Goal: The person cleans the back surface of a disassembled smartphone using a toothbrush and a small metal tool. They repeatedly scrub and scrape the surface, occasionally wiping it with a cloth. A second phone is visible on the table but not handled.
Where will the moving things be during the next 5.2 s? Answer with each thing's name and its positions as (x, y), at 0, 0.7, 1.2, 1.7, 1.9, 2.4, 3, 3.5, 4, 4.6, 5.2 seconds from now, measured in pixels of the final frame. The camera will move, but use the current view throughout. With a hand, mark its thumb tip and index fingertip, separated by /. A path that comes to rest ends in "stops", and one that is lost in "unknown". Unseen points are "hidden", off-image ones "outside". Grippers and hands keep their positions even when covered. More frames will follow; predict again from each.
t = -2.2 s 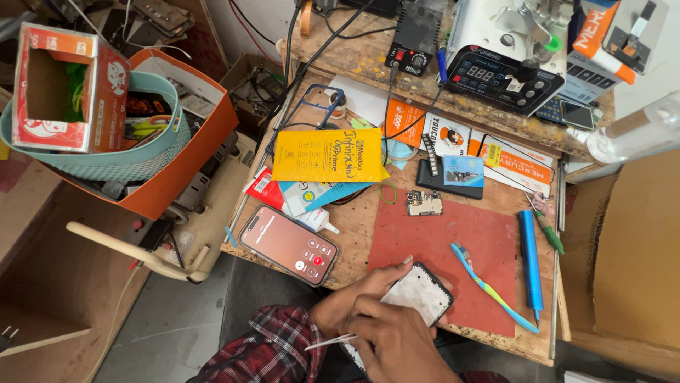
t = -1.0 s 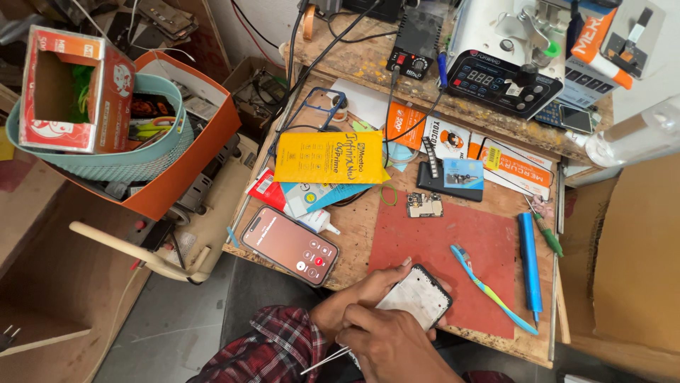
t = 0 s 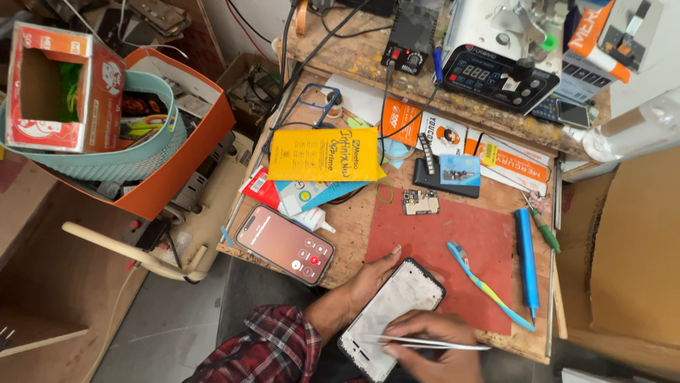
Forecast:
metal tweezers: (427, 343) (408, 351) (404, 353) (404, 353) (407, 351) (404, 354) (403, 357) (403, 358) (404, 363) (388, 371) (408, 364)
right hand: (393, 349)/(396, 337) (367, 353)/(371, 344) (365, 355)/(369, 347) (366, 357)/(370, 352) (366, 353)/(370, 346) (365, 354)/(369, 349) (364, 359)/(368, 350) (366, 361)/(370, 353) (366, 361)/(369, 350) (363, 365)/(368, 357) (372, 348)/(378, 341)

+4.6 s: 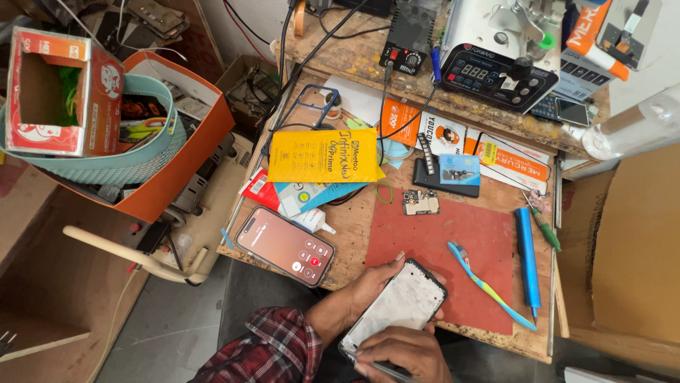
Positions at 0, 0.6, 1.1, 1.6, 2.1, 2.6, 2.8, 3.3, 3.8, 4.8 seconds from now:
disassembled smartphone frame: (394, 317) (393, 313) (388, 317) (382, 327) (395, 330) (398, 330) (398, 328) (406, 333) (409, 333) (423, 324)
metal tweezers: (389, 370) (409, 363) (416, 342) (445, 318) (481, 285) (477, 282) (475, 283) (478, 279) (480, 278) (518, 259)
left hand: (402, 254)/(441, 283) (404, 254)/(442, 285) (398, 248)/(437, 284) (394, 251)/(424, 276) (424, 310)/(440, 296) (419, 315)/(434, 291) (420, 315)/(434, 288) (422, 314)/(429, 295) (420, 312)/(424, 292) (432, 301)/(443, 263)
right hand: (364, 364)/(368, 356) (373, 347)/(379, 341) (392, 326)/(393, 322) (410, 303)/(410, 296) (433, 275)/(432, 271) (432, 275)/(426, 271) (434, 278)/(428, 273) (434, 272)/(428, 267) (430, 271)/(424, 269) (500, 279)/(511, 264)

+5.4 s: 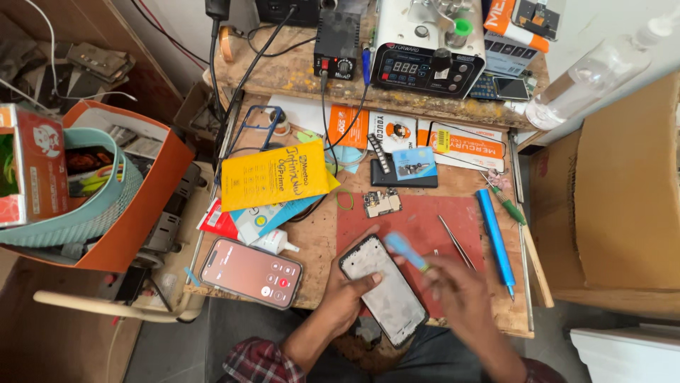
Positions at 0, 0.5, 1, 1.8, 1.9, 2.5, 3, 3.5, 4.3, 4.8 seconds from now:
blue and green toothbrush: (432, 272) (405, 261) (405, 261) (402, 266) (385, 285) (402, 266) (402, 262) (463, 240) (446, 246) (453, 255)
left hand: (383, 278)/(377, 228) (383, 279)/(377, 233) (385, 280)/(379, 237) (382, 286)/(378, 242) (384, 285)/(378, 237) (384, 284)/(380, 239) (386, 281)/(385, 245) (378, 287)/(378, 240) (377, 282)/(370, 237) (378, 282)/(372, 233)
right hand: (437, 275)/(423, 255) (415, 266)/(389, 244) (411, 266)/(389, 245) (418, 272)/(389, 250) (401, 287)/(374, 272) (411, 274)/(383, 251) (415, 264)/(389, 247) (456, 250)/(447, 232) (428, 267)/(427, 263) (380, 250)/(374, 242)

